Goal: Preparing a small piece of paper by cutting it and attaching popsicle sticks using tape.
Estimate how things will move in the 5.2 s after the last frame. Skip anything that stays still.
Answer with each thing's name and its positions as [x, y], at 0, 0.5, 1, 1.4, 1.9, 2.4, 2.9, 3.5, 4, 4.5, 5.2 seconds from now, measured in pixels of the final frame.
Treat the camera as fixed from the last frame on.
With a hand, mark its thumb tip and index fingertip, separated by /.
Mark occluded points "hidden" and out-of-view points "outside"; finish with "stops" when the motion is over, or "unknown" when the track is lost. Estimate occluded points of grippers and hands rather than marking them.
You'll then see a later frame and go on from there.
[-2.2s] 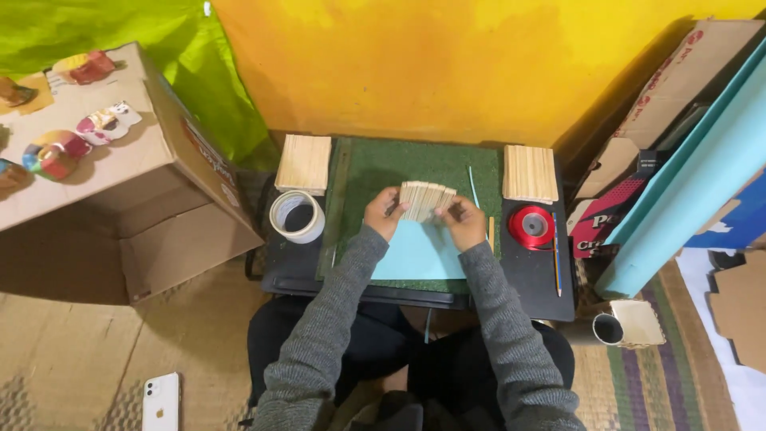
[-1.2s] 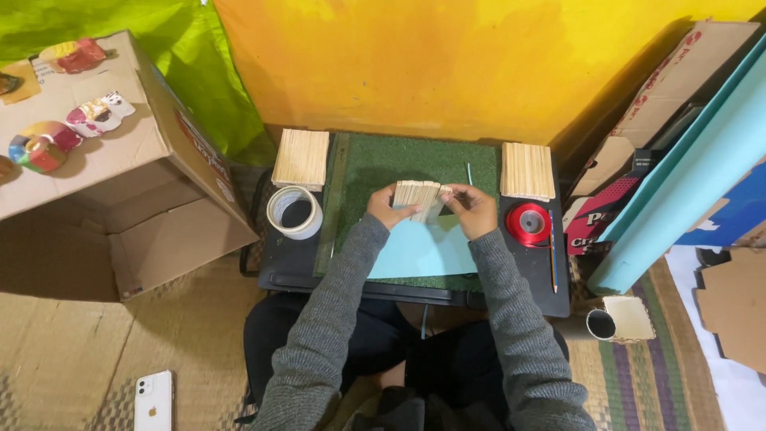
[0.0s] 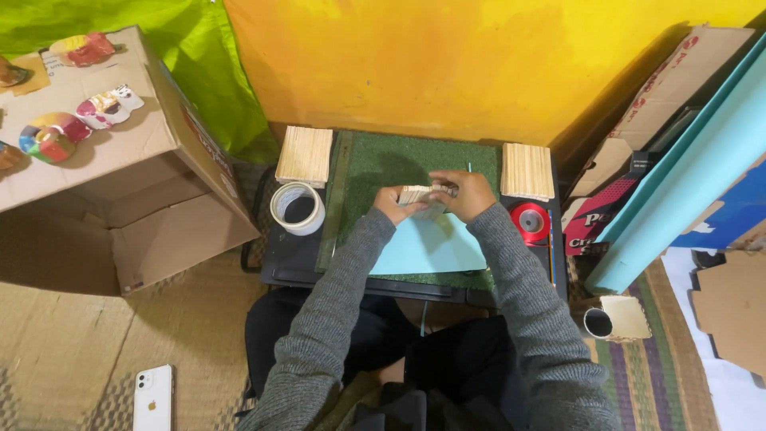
large bundle of popsicle sticks: [423, 195] [425, 197] [428, 196] [428, 192] [439, 198] [440, 196] [441, 197] [438, 196] [445, 198] [439, 202] [423, 196]
small bunch of popsicle sticks: hidden hidden hidden hidden hidden hidden hidden hidden hidden [456, 197] [483, 174]
left hand: [426, 209]/[419, 196] [430, 210]/[423, 193] [431, 211]/[422, 193] [434, 206]/[419, 188] [456, 209]/[461, 169] [447, 194]/[449, 192] [452, 195]/[457, 186] [449, 195]/[452, 184] [441, 207]/[448, 183] [440, 201]/[443, 185] [421, 202]/[429, 176]
right hand: [436, 197]/[433, 178] [449, 205]/[449, 191] [453, 198]/[454, 187] [441, 209]/[454, 182] [440, 214]/[446, 202] [436, 212]/[447, 199] [431, 215]/[448, 199] [429, 217]/[437, 204] [439, 208]/[448, 201] [441, 206]/[452, 199] [474, 175]/[480, 169]

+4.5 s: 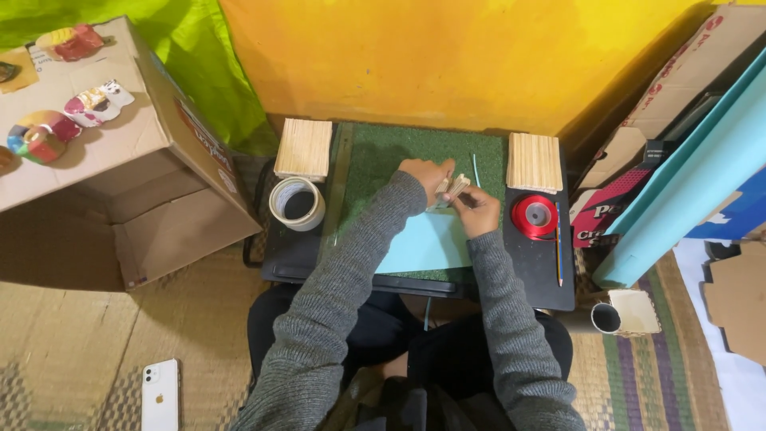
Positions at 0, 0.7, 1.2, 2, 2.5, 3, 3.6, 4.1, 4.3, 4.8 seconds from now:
large bundle of popsicle sticks: [440, 193] [424, 187] [420, 187] [418, 190] [420, 190] [420, 191] [416, 187] [414, 180] stops
small bunch of popsicle sticks: [457, 188] [486, 163] [458, 171] [444, 180] stops
single popsicle stick: hidden [441, 149] [434, 148] [430, 155] [433, 172] [452, 167] [438, 176] [447, 168] stops
left hand: [442, 192]/[444, 175] [422, 193]/[429, 166] [418, 194]/[422, 169] [418, 194]/[420, 169] [421, 193]/[423, 167] [421, 195]/[428, 173] [419, 190]/[422, 167] [422, 187]/[423, 148] [422, 186]/[429, 146] [404, 188]/[399, 168]
right hand: [442, 197]/[453, 189] [476, 164]/[482, 158] [454, 178]/[460, 172] [434, 157]/[447, 123] [435, 177]/[441, 154] [457, 159]/[463, 143] [449, 167]/[446, 157] [420, 194]/[427, 178] [420, 195]/[424, 181] [423, 194]/[428, 185]

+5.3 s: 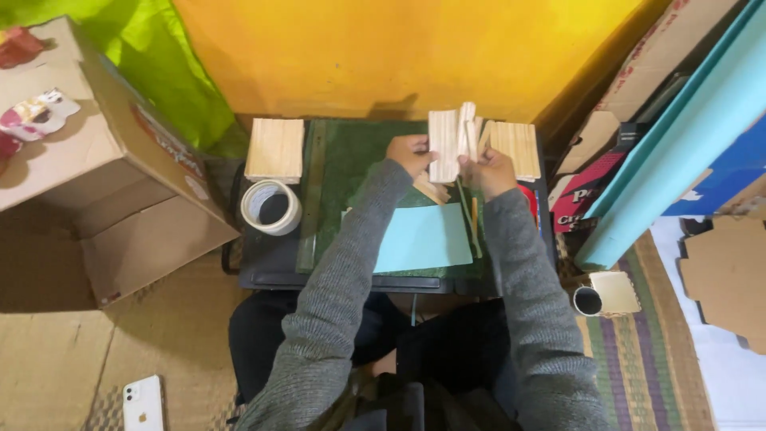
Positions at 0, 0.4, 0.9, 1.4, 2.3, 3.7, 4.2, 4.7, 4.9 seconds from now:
large bundle of popsicle sticks: [452, 144] [512, 124] [509, 133] [511, 135] [510, 146] stops
single popsicle stick: [474, 215] [474, 215] [474, 215] [474, 215] [476, 210] [453, 192] [460, 203] stops
single popsicle stick: [351, 247] [351, 247] [351, 247] [351, 247] [353, 229] stops
thin white tape roll: [269, 205] [269, 205] [269, 205] [269, 205] [269, 205] [269, 205] [270, 206] [341, 230] [399, 255]
left hand: [437, 157]/[428, 139] [492, 133]/[484, 117] [496, 141]/[485, 132] [495, 144]/[481, 130] [353, 243]/[332, 237] [314, 226]/[293, 220] [274, 226]/[269, 224] [345, 258]/[338, 257] [403, 286]/[392, 279]
right hand: [460, 158]/[470, 155] [515, 137]/[522, 137] [515, 149]/[519, 143] [519, 151]/[532, 140] [478, 217]/[483, 212] [462, 200]/[464, 190] [465, 247]/[464, 238] [430, 259]/[428, 248] [424, 268]/[427, 245]

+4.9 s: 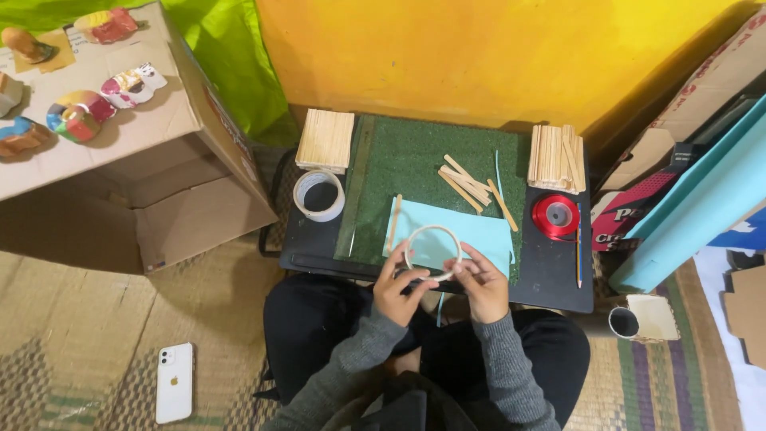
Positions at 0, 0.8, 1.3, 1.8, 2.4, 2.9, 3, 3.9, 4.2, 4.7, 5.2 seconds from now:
thin white tape roll: [433, 253] [449, 277] [441, 271] [443, 272] [440, 261] [445, 240] [433, 242] [441, 268] [443, 268] [416, 255] [405, 261]
left hand: [439, 281]/[429, 273] [429, 291]/[426, 280] [412, 275]/[414, 267] [417, 276]/[419, 269] [426, 251]/[419, 230] [448, 264]/[444, 257] [447, 265]/[443, 258] [438, 269]/[444, 267] [438, 269]/[443, 268] [425, 280]/[427, 277] [414, 271]/[418, 277]
right hand: [459, 267]/[464, 245] [471, 277]/[480, 269] [475, 282]/[474, 270] [471, 282]/[476, 256] [447, 293]/[454, 281] [447, 276]/[450, 272] [458, 269]/[459, 263] [454, 271]/[449, 268] [459, 268]/[453, 264] [478, 252]/[475, 248] [455, 252]/[454, 254]

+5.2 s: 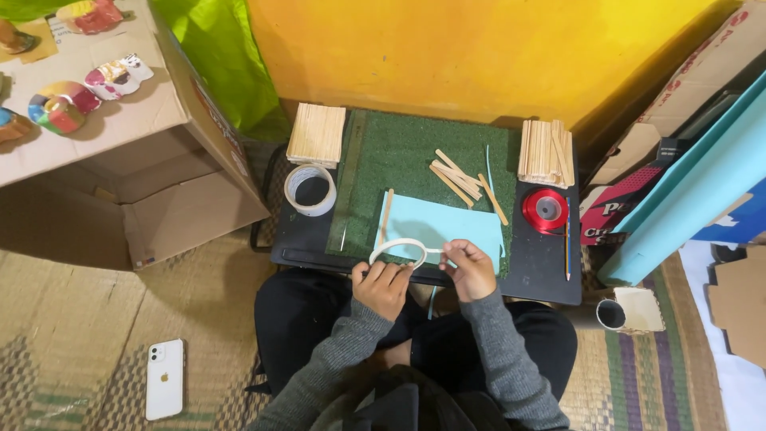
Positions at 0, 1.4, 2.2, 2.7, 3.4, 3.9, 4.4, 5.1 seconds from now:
thin white tape roll: [399, 255] [380, 272] [379, 284] [376, 282] [384, 288] [396, 293] stops
left hand: [408, 265]/[412, 271] [394, 274]/[389, 276] [379, 248]/[378, 238] [381, 246]/[381, 236] [388, 251]/[394, 246] [395, 256]/[399, 244] stops
right hand: [448, 246]/[448, 248] [409, 231]/[420, 208] [389, 201]/[394, 195] [389, 198]/[391, 195] [391, 201]/[392, 197] [388, 202]/[391, 199] stops

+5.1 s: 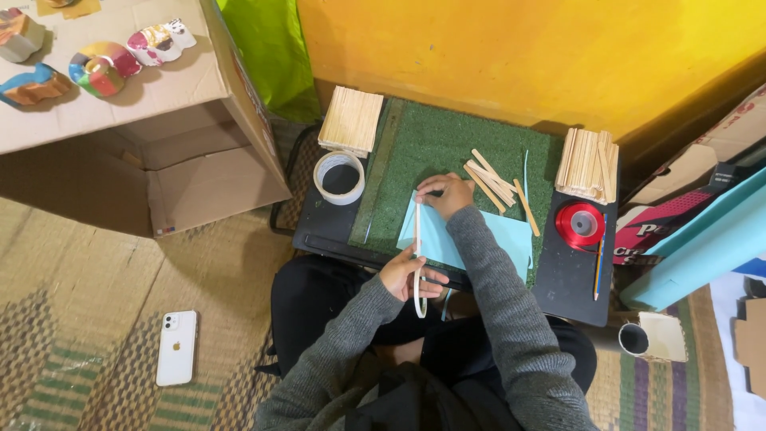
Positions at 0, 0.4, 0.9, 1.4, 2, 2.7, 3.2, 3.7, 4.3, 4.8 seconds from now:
thin white tape roll: [420, 293] [422, 293] [422, 292] [420, 292] [418, 290] [415, 290] [408, 294] [400, 293] stops
black-handled scissors: hidden hidden hidden hidden [532, 262] [534, 268] [582, 289] [457, 260] [453, 257] [449, 250]
left hand: [422, 256]/[419, 241] [421, 256]/[418, 241] [421, 256]/[419, 240] [420, 257]/[416, 242] [418, 254]/[412, 240] [415, 254]/[410, 239] [411, 261]/[414, 260] stops
right hand: [415, 198]/[418, 194] [419, 199]/[418, 192] [418, 197]/[419, 194] [505, 223]/[501, 214] [518, 268]/[526, 258] [522, 280]/[531, 264] [586, 309]/[576, 267] [467, 264]/[457, 262] [463, 262]/[453, 260] [459, 254]/[451, 254]

